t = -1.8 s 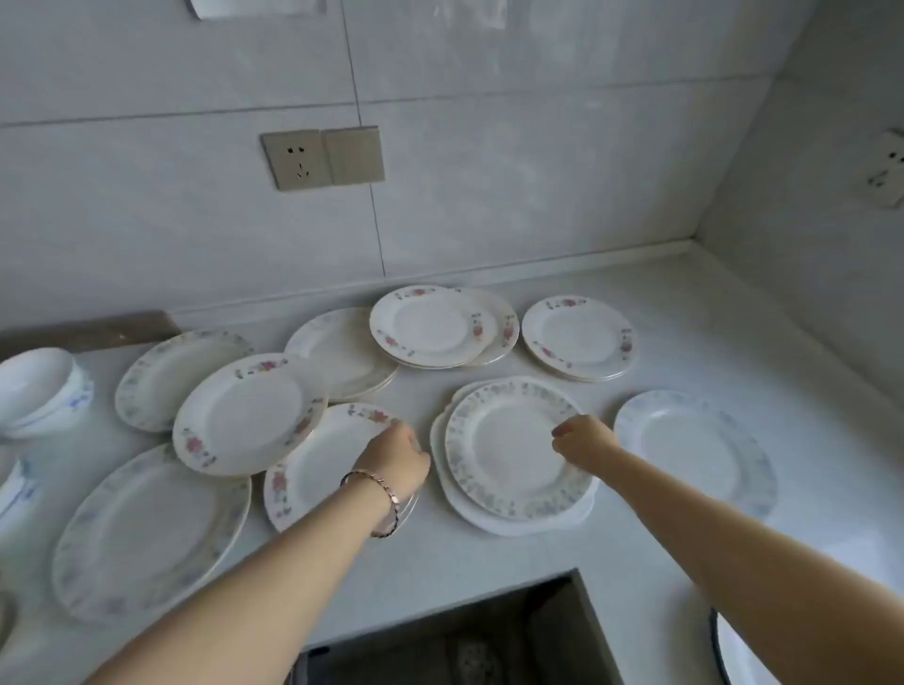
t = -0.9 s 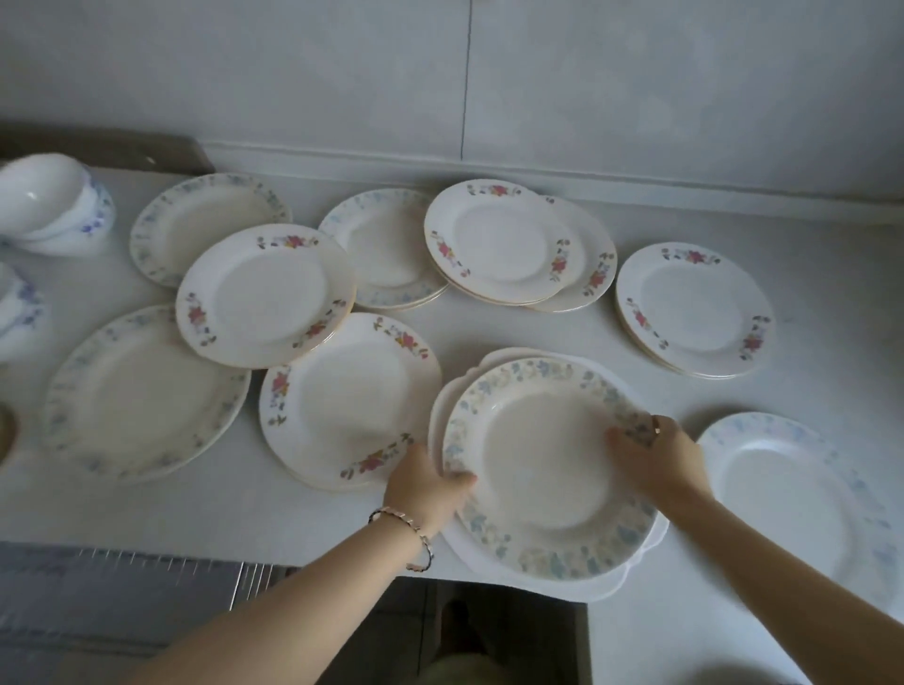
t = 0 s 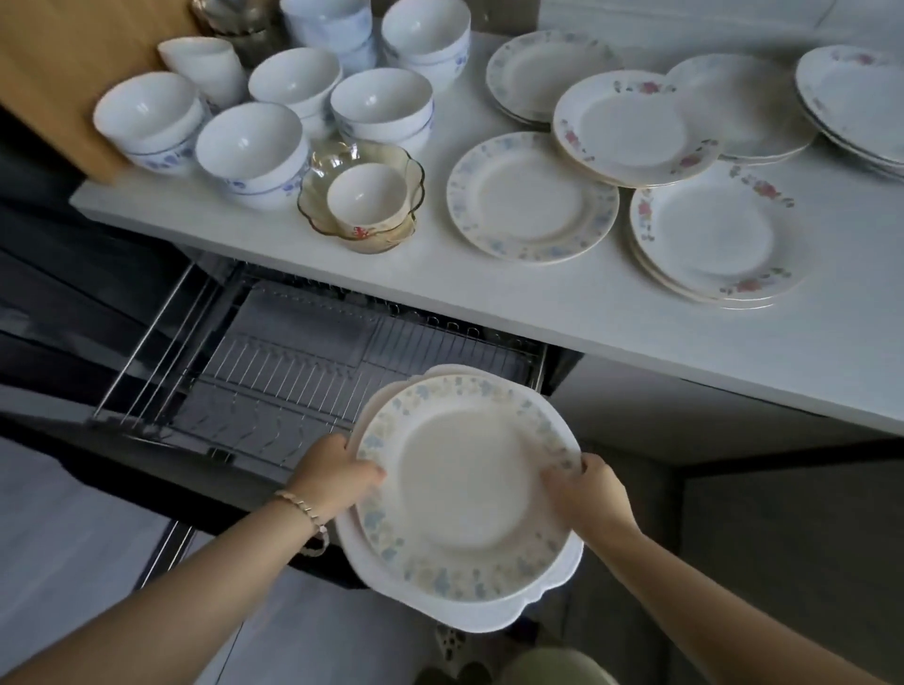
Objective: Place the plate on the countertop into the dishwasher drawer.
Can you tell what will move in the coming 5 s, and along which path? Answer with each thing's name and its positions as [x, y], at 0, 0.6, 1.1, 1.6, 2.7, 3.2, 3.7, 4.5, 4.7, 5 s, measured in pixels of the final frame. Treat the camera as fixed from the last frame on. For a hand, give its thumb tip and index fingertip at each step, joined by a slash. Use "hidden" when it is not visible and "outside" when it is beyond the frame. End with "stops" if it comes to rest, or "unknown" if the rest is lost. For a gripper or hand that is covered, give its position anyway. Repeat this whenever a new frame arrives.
floral plate stack with scalloped white dish: [463, 490] [429, 402] [451, 392] [455, 410] stops
pink floral plate stack: [636, 127] [636, 127] [636, 127] [636, 127] [641, 136] [545, 243] [383, 427] [449, 391] [451, 388] [451, 384]
left hand: [378, 475]/[372, 469] [377, 396]/[374, 395] [403, 385]/[395, 375] [423, 367]/[432, 369] [581, 175]/[568, 163] [489, 327]/[477, 299] [324, 483]/[331, 454] [403, 412]/[390, 398] [403, 407]/[394, 390] [406, 407]/[404, 393]
right hand: [550, 468]/[555, 473] [484, 404]/[492, 400] [505, 396]/[516, 379] [485, 402]/[487, 397] [686, 169]/[687, 161] [620, 266]/[626, 244] [446, 464]/[449, 453] [479, 434]/[490, 434] [479, 432]/[492, 427] [486, 433]/[495, 426]

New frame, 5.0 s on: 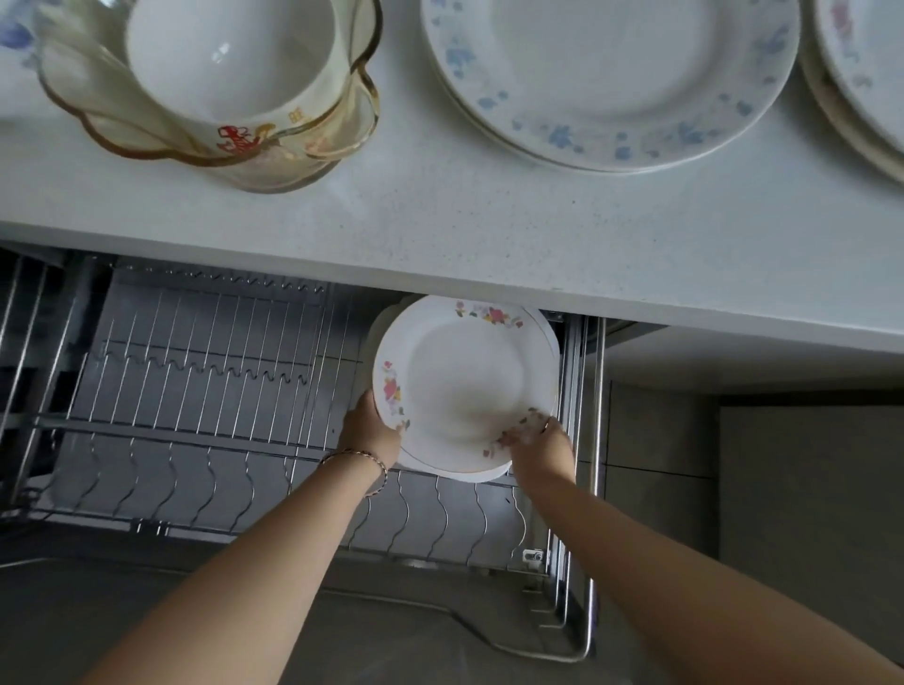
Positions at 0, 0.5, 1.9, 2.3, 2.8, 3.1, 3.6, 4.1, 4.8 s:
pink floral plate stack: [465, 383] [499, 408] [499, 408] [499, 408] [499, 408] hidden hidden hidden hidden
pink floral plate stack: [864, 78] [864, 78] [561, 418] [407, 501] [464, 393] [466, 386] [464, 385] [478, 329] [478, 329]
blue floral plate stack: [610, 49] [610, 49] [610, 49] [610, 49] [610, 49] [610, 49] [610, 49] [610, 49] [631, 240]
left hand: [401, 424]/[391, 399] [666, 321]/[688, 316] [453, 573]/[394, 484] [293, 562]/[278, 506] [384, 405]/[372, 386] [382, 397]/[377, 365] [398, 422]/[373, 384] [534, 62]/[459, 73] [537, 374]/[498, 299]
right hand: [527, 443]/[533, 425] [817, 386]/[775, 370] [812, 451]/[816, 390] [494, 524]/[509, 492] [540, 432]/[544, 411] [534, 441]/[546, 405] [525, 448]/[524, 431] [834, 19]/[814, 5] [820, 252]/[835, 216]

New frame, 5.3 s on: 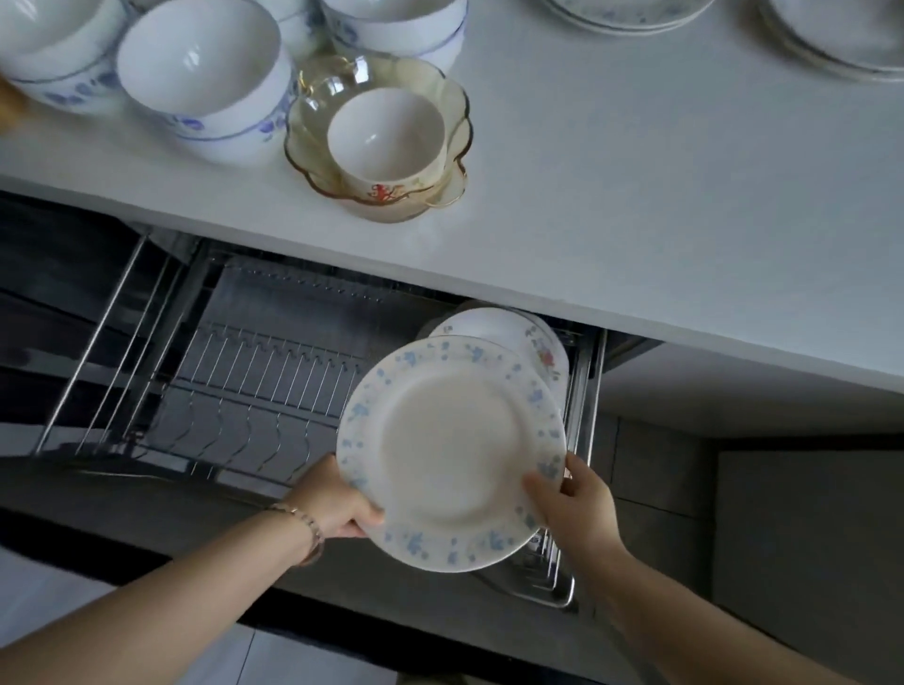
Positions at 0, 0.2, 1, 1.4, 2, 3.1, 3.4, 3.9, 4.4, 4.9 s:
blue floral plate stack: [452, 452] [458, 429] [490, 380] [489, 375] [495, 365] [528, 374] stops
pink floral plate stack: outside outside outside outside outside outside outside outside outside [855, 95]
left hand: [378, 525]/[390, 485] [399, 475]/[396, 451] [388, 414]/[388, 396] [381, 477]/[406, 424] [404, 424]/[399, 409] [548, 255]/[562, 266] [739, 71]/[780, 60] outside outside [783, 108]/[783, 106]
right hand: [528, 481]/[524, 469] [517, 454]/[521, 443] [486, 438]/[497, 467] [484, 406]/[479, 426] [496, 395]/[488, 422] [651, 311]/[641, 317] outside/[886, 79] outside outside outside

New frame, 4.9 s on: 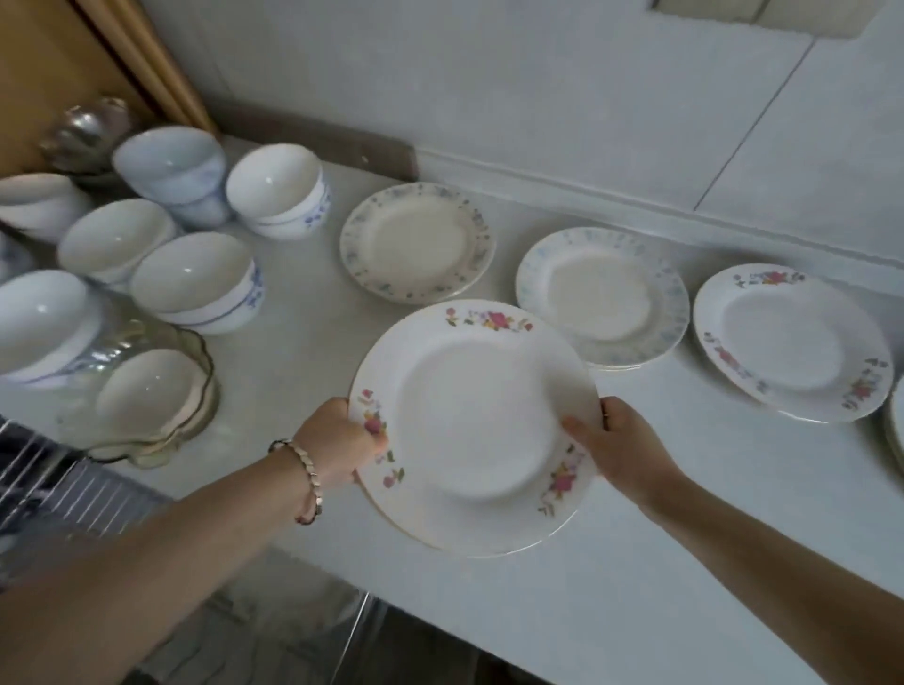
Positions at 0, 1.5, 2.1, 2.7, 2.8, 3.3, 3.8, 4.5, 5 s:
pink floral plate stack: [475, 425] [284, 566] [285, 564] [150, 623] stops
blue floral plate stack: [417, 243] [417, 243] [417, 243] [417, 243] [417, 243] [421, 245] [426, 267] [184, 576] outside
left hand: [395, 440]/[393, 440] [233, 540]/[235, 528] [251, 580]/[255, 549] [198, 488]/[207, 491] [243, 427]/[241, 425] [378, 282]/[369, 274] [381, 307]/[377, 298] outside/[37, 684] outside
right hand: [561, 415]/[570, 428] [327, 611]/[350, 597] [319, 619]/[350, 580] [295, 515]/[298, 494] [351, 440]/[349, 425] [472, 258]/[483, 258] [478, 286]/[480, 280] [243, 639]/[247, 610] outside

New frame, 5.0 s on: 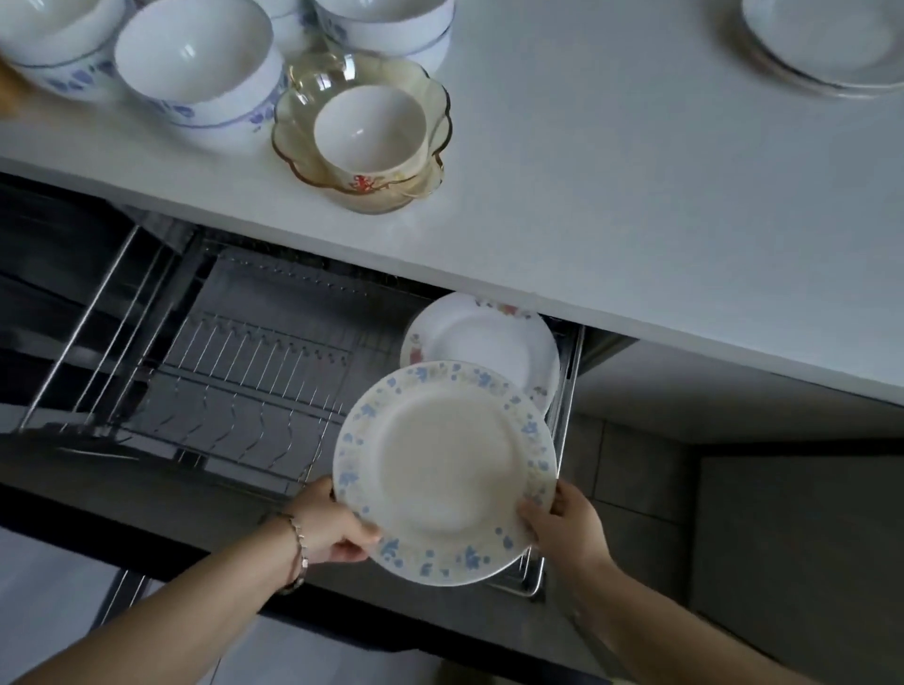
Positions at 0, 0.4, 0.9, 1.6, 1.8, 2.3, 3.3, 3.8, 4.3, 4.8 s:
blue floral plate stack: [444, 472] [468, 382] [475, 368] [478, 367] [474, 358] stops
black-rimmed plate with orange flowers: hidden hidden hidden hidden hidden outside outside outside [476, 439] [479, 367]
left hand: [376, 546]/[377, 507] [413, 422]/[409, 396] [416, 385]/[412, 377] [431, 399]/[414, 400] [522, 419]/[533, 429] outside outside [886, 400]/outside [397, 423]/[394, 423] [415, 343]/[411, 337]
right hand: [523, 507]/[524, 493] [527, 420]/[529, 422] [522, 407]/[530, 410] [532, 437]/[527, 435] [637, 464]/[623, 452] outside outside outside [558, 464]/[549, 436] [547, 407]/[530, 392]

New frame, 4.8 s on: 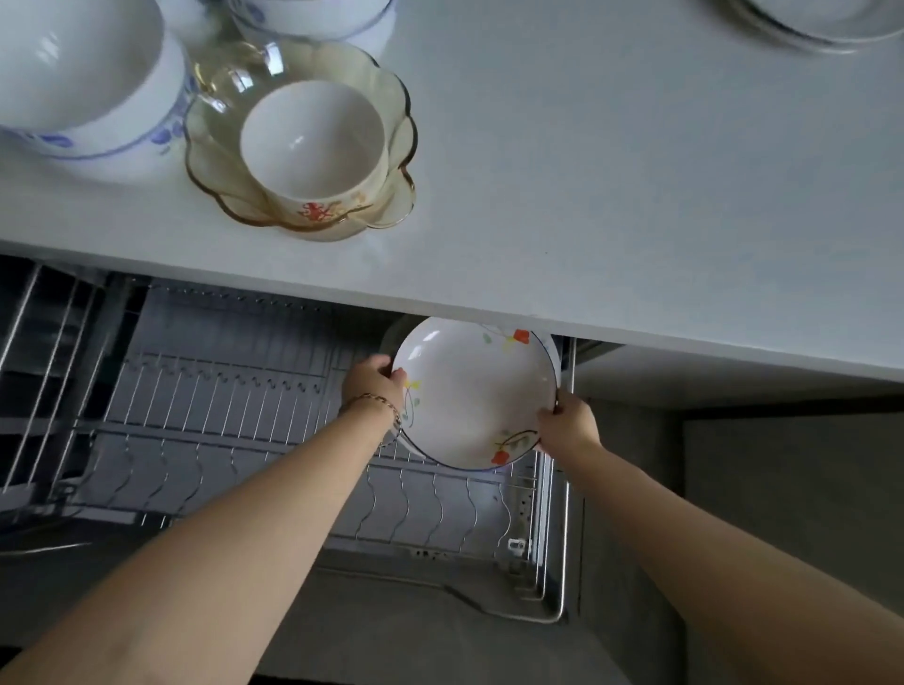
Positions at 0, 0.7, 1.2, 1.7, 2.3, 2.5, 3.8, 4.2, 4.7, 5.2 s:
single blue floral plate: outside outside outside outside outside outside [242, 526] [252, 394] [281, 375] [254, 366]
left hand: [397, 370]/[391, 361] [419, 402]/[430, 394] outside outside outside outside [118, 590]/[134, 539] [180, 422]/[186, 399] [227, 401]/[232, 385] [289, 415]/[310, 419]
right hand: [549, 421]/[528, 406] [562, 436]/[551, 420] outside outside outside outside [368, 509]/[375, 480] [331, 427]/[345, 400] [336, 429]/[370, 412] [420, 486]/[428, 479]

